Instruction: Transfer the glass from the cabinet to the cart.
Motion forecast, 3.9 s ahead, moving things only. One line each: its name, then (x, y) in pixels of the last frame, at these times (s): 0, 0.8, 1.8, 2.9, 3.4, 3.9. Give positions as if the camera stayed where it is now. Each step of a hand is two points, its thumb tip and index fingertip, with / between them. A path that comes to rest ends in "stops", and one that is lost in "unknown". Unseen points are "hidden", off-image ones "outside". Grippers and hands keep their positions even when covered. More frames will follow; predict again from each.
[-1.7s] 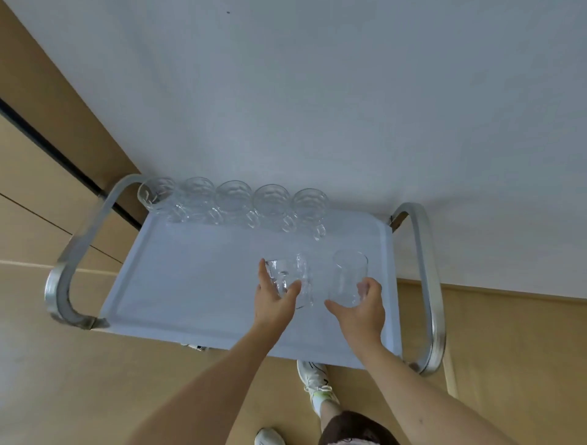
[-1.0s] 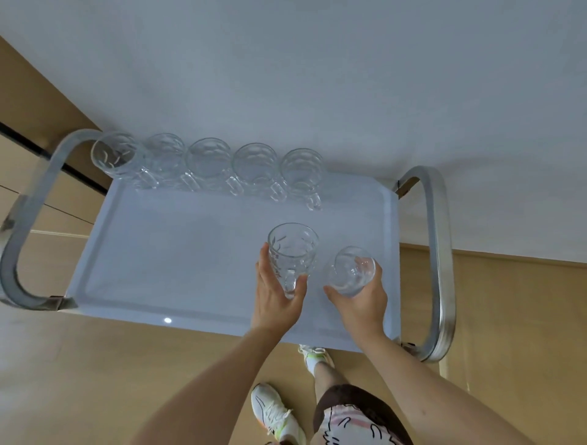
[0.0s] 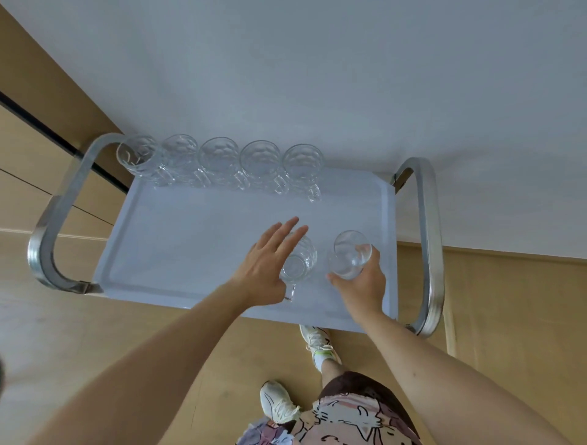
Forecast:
clear glass mug with handle: (300, 258) (355, 179) (355, 172) (345, 175) stops
tall clear glass tumbler: (349, 254) (373, 248) (368, 222) (230, 269) (191, 350) (181, 431)
left hand: (275, 282)/(302, 226) (338, 203)/(356, 148) (350, 191)/(354, 141) (208, 249)/(200, 200) (164, 337)/(150, 289) (152, 415)/(140, 366)
right hand: (326, 274)/(355, 250) (347, 264)/(381, 244) (344, 239)/(376, 219) (223, 289)/(246, 264) (181, 366)/(211, 337) (172, 441)/(195, 417)

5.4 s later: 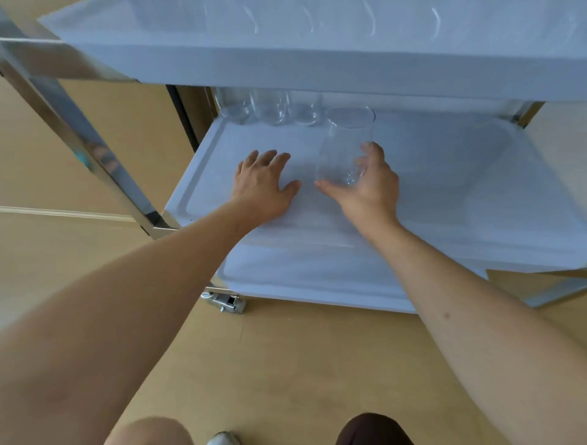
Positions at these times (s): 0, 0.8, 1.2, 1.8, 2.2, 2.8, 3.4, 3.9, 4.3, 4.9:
tall clear glass tumbler: (344, 147) (346, 120) (343, 100) (342, 88) (343, 88) hidden hidden hidden hidden hidden
left hand: (296, 180)/(284, 153) (314, 163)/(299, 159) (314, 162)/(300, 158) (314, 160)/(301, 157) (314, 161)/(299, 159) (315, 171)/(304, 162) (351, 243)/(327, 219) unknown
right hand: (314, 180)/(359, 146) (318, 148)/(359, 119) (320, 123)/(359, 97) (318, 110)/(362, 83) (328, 130)/(365, 114) (338, 196)/(354, 177) (395, 255)/(414, 222) unknown

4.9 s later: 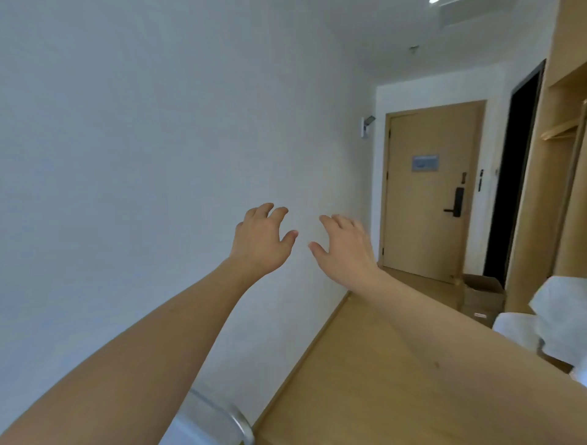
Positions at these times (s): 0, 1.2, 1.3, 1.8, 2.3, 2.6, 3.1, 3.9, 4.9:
left hand: (293, 229)/(282, 208) (464, 210)/(458, 195) (465, 212)/(462, 198) (467, 206)/(470, 194) (490, 221)/(494, 212) (515, 232)/(520, 223) (556, 239)/(564, 232) outside outside
right hand: (313, 240)/(325, 215) (476, 215)/(489, 202) (477, 217)/(491, 204) (479, 212)/(494, 202) (499, 227)/(516, 219) (524, 238)/(540, 233) (562, 247)/(578, 242) outside outside

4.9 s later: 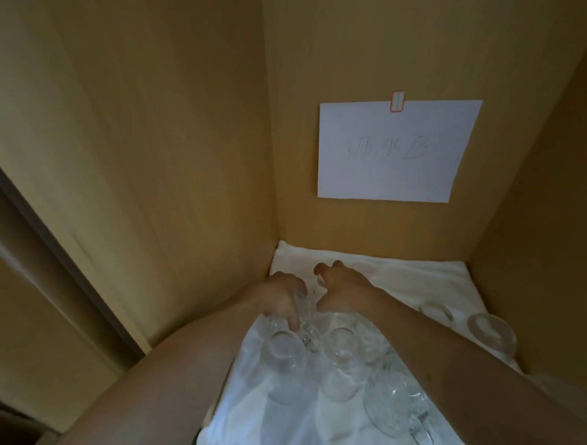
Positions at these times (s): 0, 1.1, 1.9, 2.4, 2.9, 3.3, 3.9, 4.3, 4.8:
clear glass mug with handle: (293, 307) (387, 193) hidden hidden hidden hidden hidden hidden hidden
tall clear glass tumbler: (325, 289) (523, 189) hidden hidden hidden hidden hidden hidden hidden
left hand: (297, 336)/(306, 297) (395, 199)/(373, 181) unknown
right hand: (321, 307)/(317, 274) (476, 228)/(583, 212) unknown

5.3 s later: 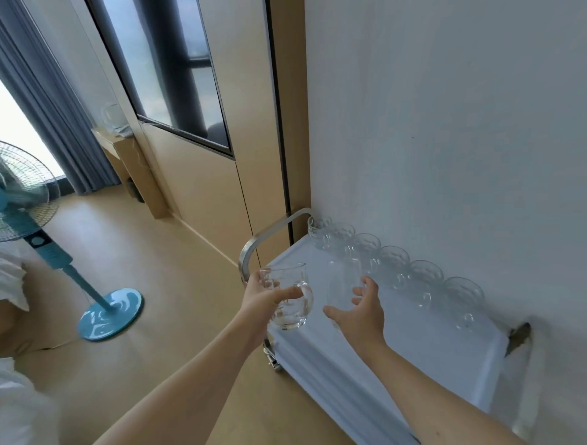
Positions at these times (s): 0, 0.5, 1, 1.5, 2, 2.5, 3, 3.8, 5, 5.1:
clear glass mug with handle: (286, 295) (263, 277) (276, 270) (293, 249) (303, 251) (308, 252) stops
tall clear glass tumbler: (346, 291) (297, 280) (300, 276) (321, 252) (326, 246) (326, 247) (313, 250) (264, 297) (308, 386) (312, 384)
left hand: (308, 295)/(281, 271) (262, 273)/(254, 258) (274, 259)/(260, 247) (299, 248)/(282, 229) (307, 252)/(293, 232) (314, 249)/(297, 231) (302, 251)/(290, 230) (261, 299)/(267, 278) (307, 370)/(310, 351) (311, 366)/(313, 348)
right hand: (323, 306)/(358, 278) (279, 290)/(319, 273) (284, 287)/(322, 275) (306, 264)/(339, 255) (310, 264)/(333, 252) (310, 267)/(333, 253) (299, 267)/(323, 255) (254, 317)/(274, 300) (297, 384)/(319, 382) (301, 380)/(323, 380)

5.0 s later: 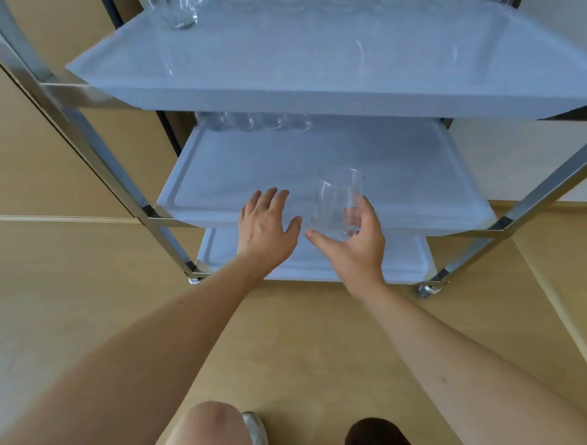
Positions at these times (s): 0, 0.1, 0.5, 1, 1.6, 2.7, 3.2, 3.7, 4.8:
tall clear glass tumbler: (337, 206) (337, 200) (339, 168) (335, 132) (334, 104) (329, 124) hidden hidden hidden
left hand: (296, 215)/(282, 191) (298, 207)/(283, 185) (300, 182)/(287, 164) (303, 159)/(293, 152) (303, 159)/(296, 157) (301, 175)/(289, 160) (311, 187)/(289, 167) unknown
right hand: (306, 229)/(343, 195) (308, 221)/(346, 188) (312, 187)/(352, 155) (312, 150)/(346, 125) (312, 123)/(344, 99) (325, 168)/(347, 146) (360, 204)/(379, 175) unknown

